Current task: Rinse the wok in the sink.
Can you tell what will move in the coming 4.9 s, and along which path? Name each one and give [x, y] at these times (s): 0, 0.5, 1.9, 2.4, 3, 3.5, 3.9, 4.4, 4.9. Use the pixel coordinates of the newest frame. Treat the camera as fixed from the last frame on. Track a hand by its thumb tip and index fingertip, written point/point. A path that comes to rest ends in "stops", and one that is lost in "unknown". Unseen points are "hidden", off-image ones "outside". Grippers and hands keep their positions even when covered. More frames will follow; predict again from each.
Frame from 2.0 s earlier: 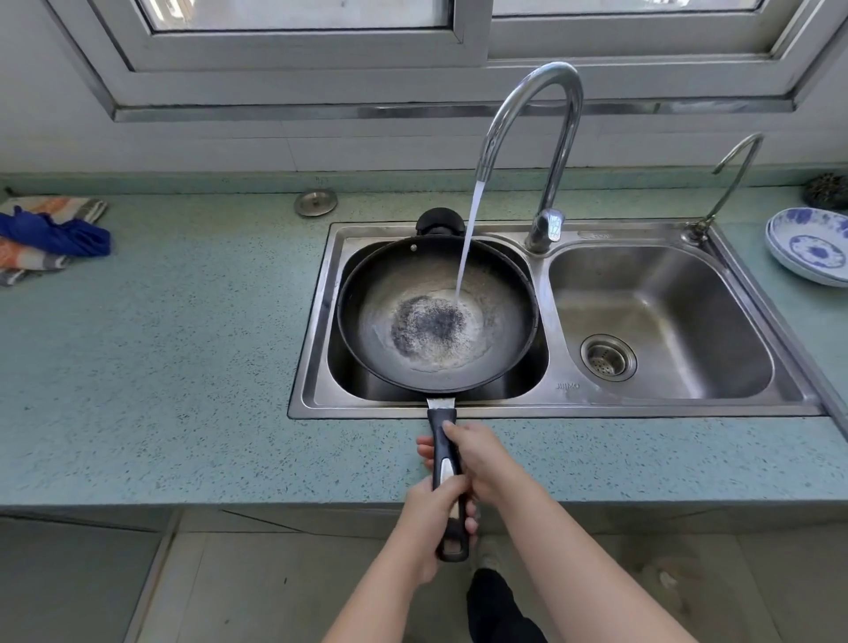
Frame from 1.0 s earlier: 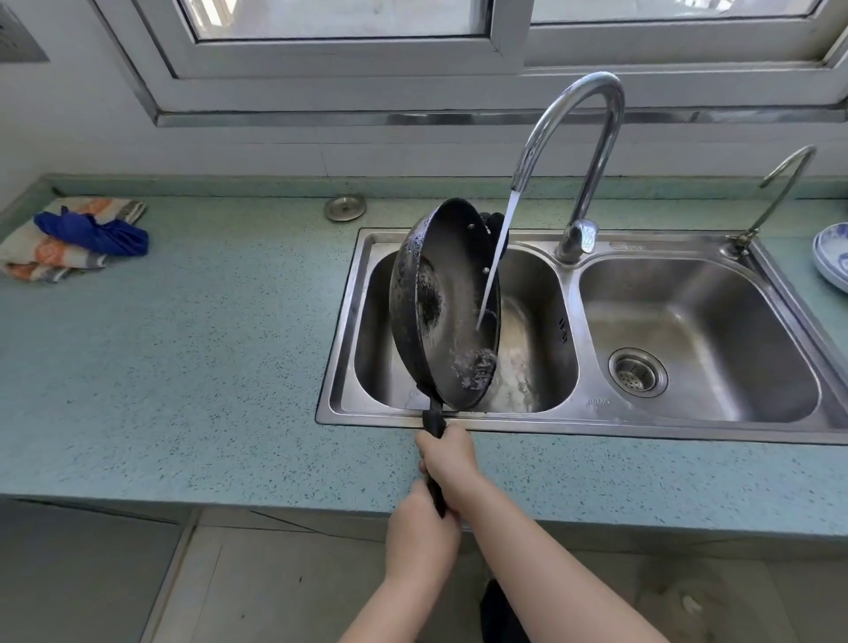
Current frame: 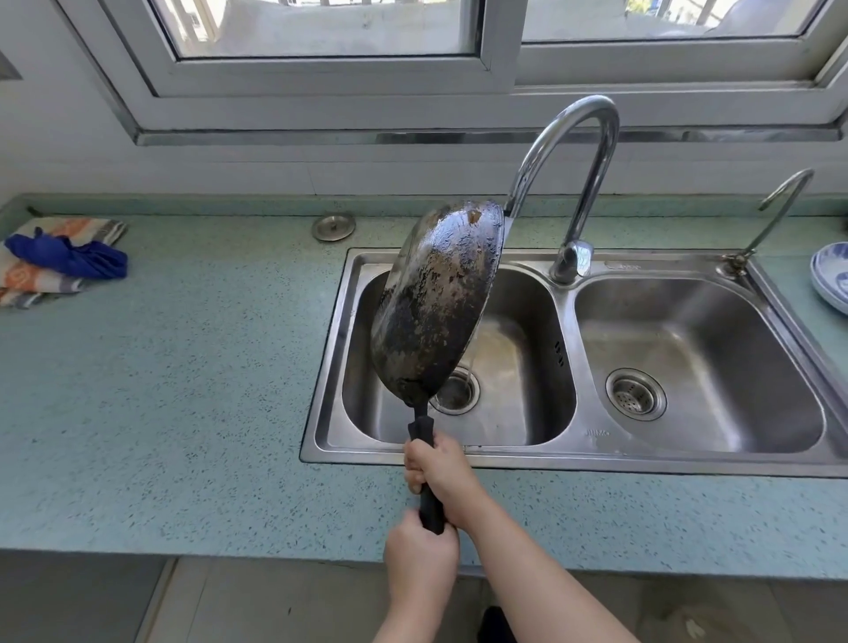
black wok with long handle: [437, 302] [422, 307] [468, 297] [474, 296] [469, 298] [467, 308] [448, 308] [438, 313] [412, 305]
left hand: [444, 516]/[438, 532] [435, 531]/[429, 542] [480, 492]/[476, 493] [494, 484]/[489, 482] [519, 503]/[516, 486] [515, 525]/[508, 507] [497, 529]/[495, 518] [484, 531]/[476, 521] [484, 523]/[489, 519]
right hand: [411, 456]/[419, 448] [398, 462]/[401, 456] [440, 430]/[435, 429] [449, 424]/[448, 429] [460, 429]/[463, 443] [452, 446]/[461, 463] [433, 446]/[443, 462] [424, 460]/[434, 473] [417, 449]/[428, 465]

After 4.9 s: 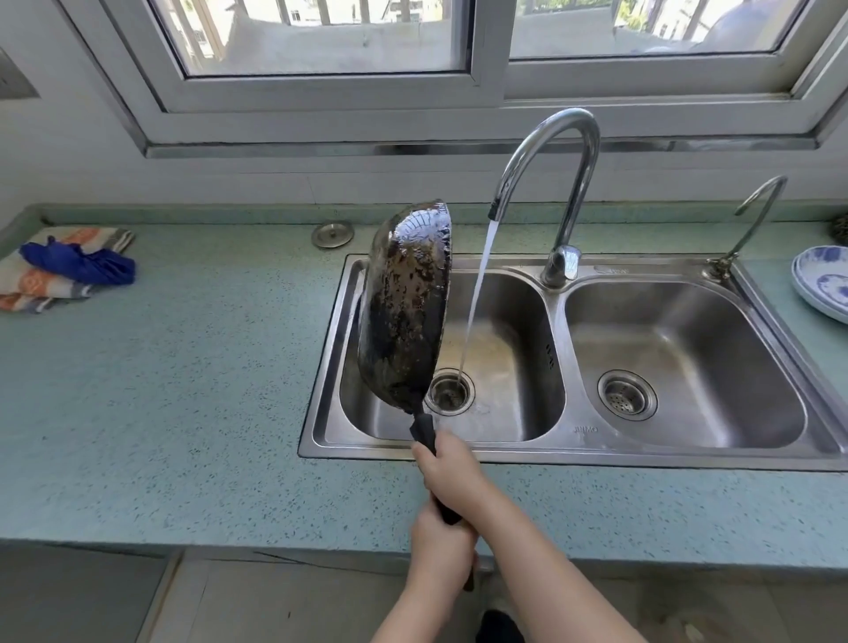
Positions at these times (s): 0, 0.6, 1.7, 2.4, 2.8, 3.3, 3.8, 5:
black wok with long handle: [405, 306] [452, 306] [449, 339] stops
left hand: [472, 512]/[476, 507] [530, 513]/[529, 514] [482, 526]/[472, 529] [474, 511]/[456, 522] [473, 516]/[453, 528] [462, 464]/[435, 450] [550, 365]/[519, 351] [543, 352]/[520, 328]
right hand: [409, 442]/[419, 457] [480, 435]/[484, 432] [442, 465]/[462, 474] [436, 473]/[444, 484] [433, 475]/[439, 481] [483, 438]/[491, 426] [567, 347]/[582, 317] [556, 335]/[563, 290]

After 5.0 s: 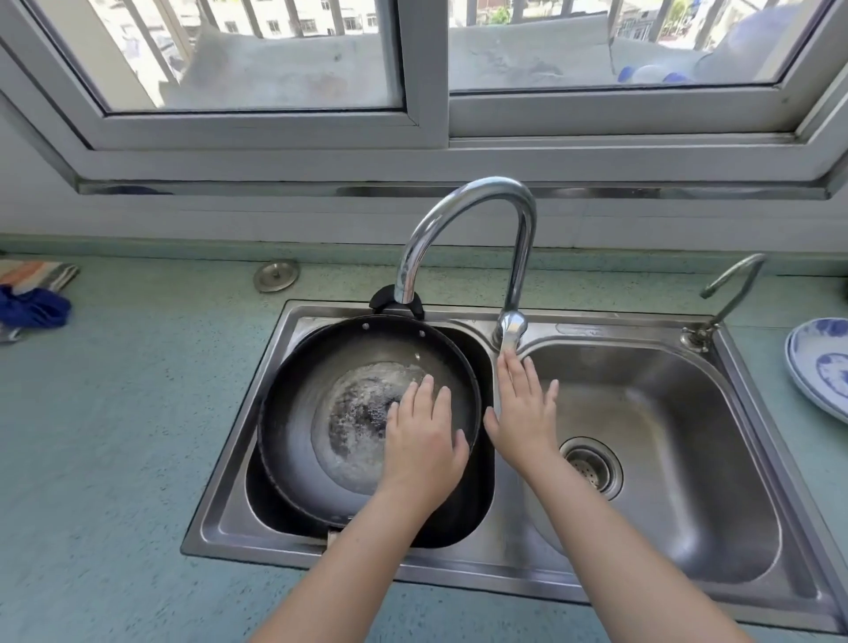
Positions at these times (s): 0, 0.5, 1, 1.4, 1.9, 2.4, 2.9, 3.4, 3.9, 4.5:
black wok with long handle: [367, 422] [367, 422] [367, 422] [355, 425] [355, 424] [329, 419] [320, 393] [322, 392] [333, 384] [333, 381]
left hand: [455, 454]/[440, 417] [386, 505]/[371, 459] [327, 592]/[321, 544] outside outside outside outside/[259, 617] outside outside/[244, 633] outside/[258, 631]
right hand: [489, 419]/[503, 365] [453, 447]/[468, 407] [365, 561]/[384, 521] [320, 624]/[337, 589] [315, 605]/[309, 610] [282, 609]/[266, 629] [239, 581]/[243, 590] [247, 590]/[251, 596] [231, 576]/[244, 591] [246, 579]/[257, 590]

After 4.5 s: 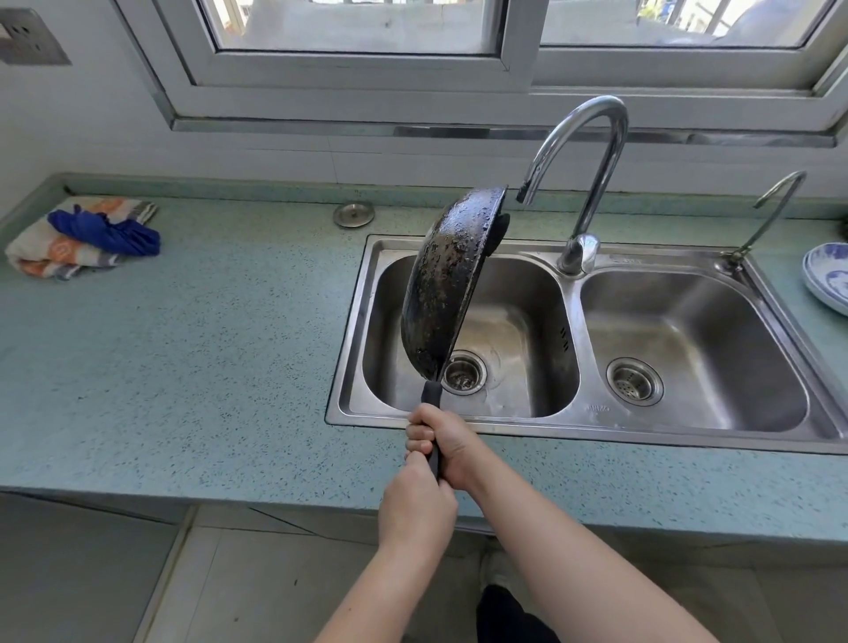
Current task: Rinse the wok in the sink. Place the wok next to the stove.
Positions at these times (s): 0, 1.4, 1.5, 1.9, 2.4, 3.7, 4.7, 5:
black wok with long handle: [450, 281] [447, 282] [448, 283] [450, 282] [439, 305] [456, 329] [201, 463] outside
left hand: [433, 471]/[426, 458] [426, 475]/[420, 463] [426, 473]/[418, 462] [426, 474]/[417, 462] [449, 482]/[445, 491] [482, 491]/[468, 491] outside outside
right hand: [408, 423]/[428, 422] [404, 426]/[426, 426] [404, 426]/[428, 427] [405, 425]/[427, 429] [409, 426]/[422, 431] [447, 467]/[451, 474] outside outside

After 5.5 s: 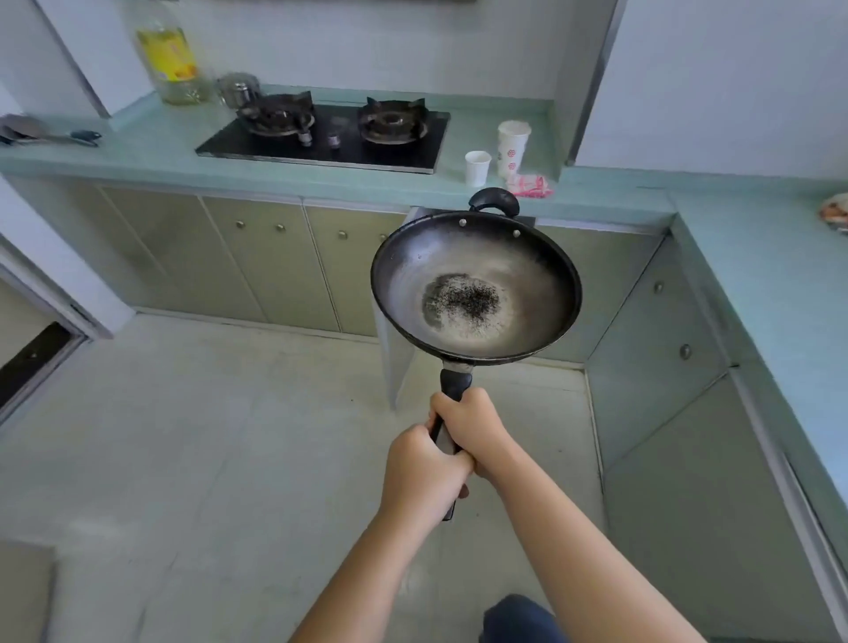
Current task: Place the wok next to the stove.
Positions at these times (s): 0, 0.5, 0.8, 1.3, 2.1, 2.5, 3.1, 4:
black wok with long handle: [476, 286] [317, 219] [254, 182] [117, 138] [112, 73] [123, 61] [130, 69] [123, 80]
left hand: [461, 456]/[459, 454] [330, 336]/[329, 334] [278, 282]/[278, 284] [140, 233]/[137, 232] [128, 144]/[122, 142] [131, 122]/[124, 118] [119, 125]/[116, 128] [109, 134]/[98, 129]
right hand: [435, 408]/[436, 420] [311, 316]/[309, 323] [258, 271]/[256, 277] [128, 224]/[120, 224] [121, 144]/[121, 142] [125, 124]/[125, 127] [120, 123]/[115, 122] [111, 133]/[110, 135]

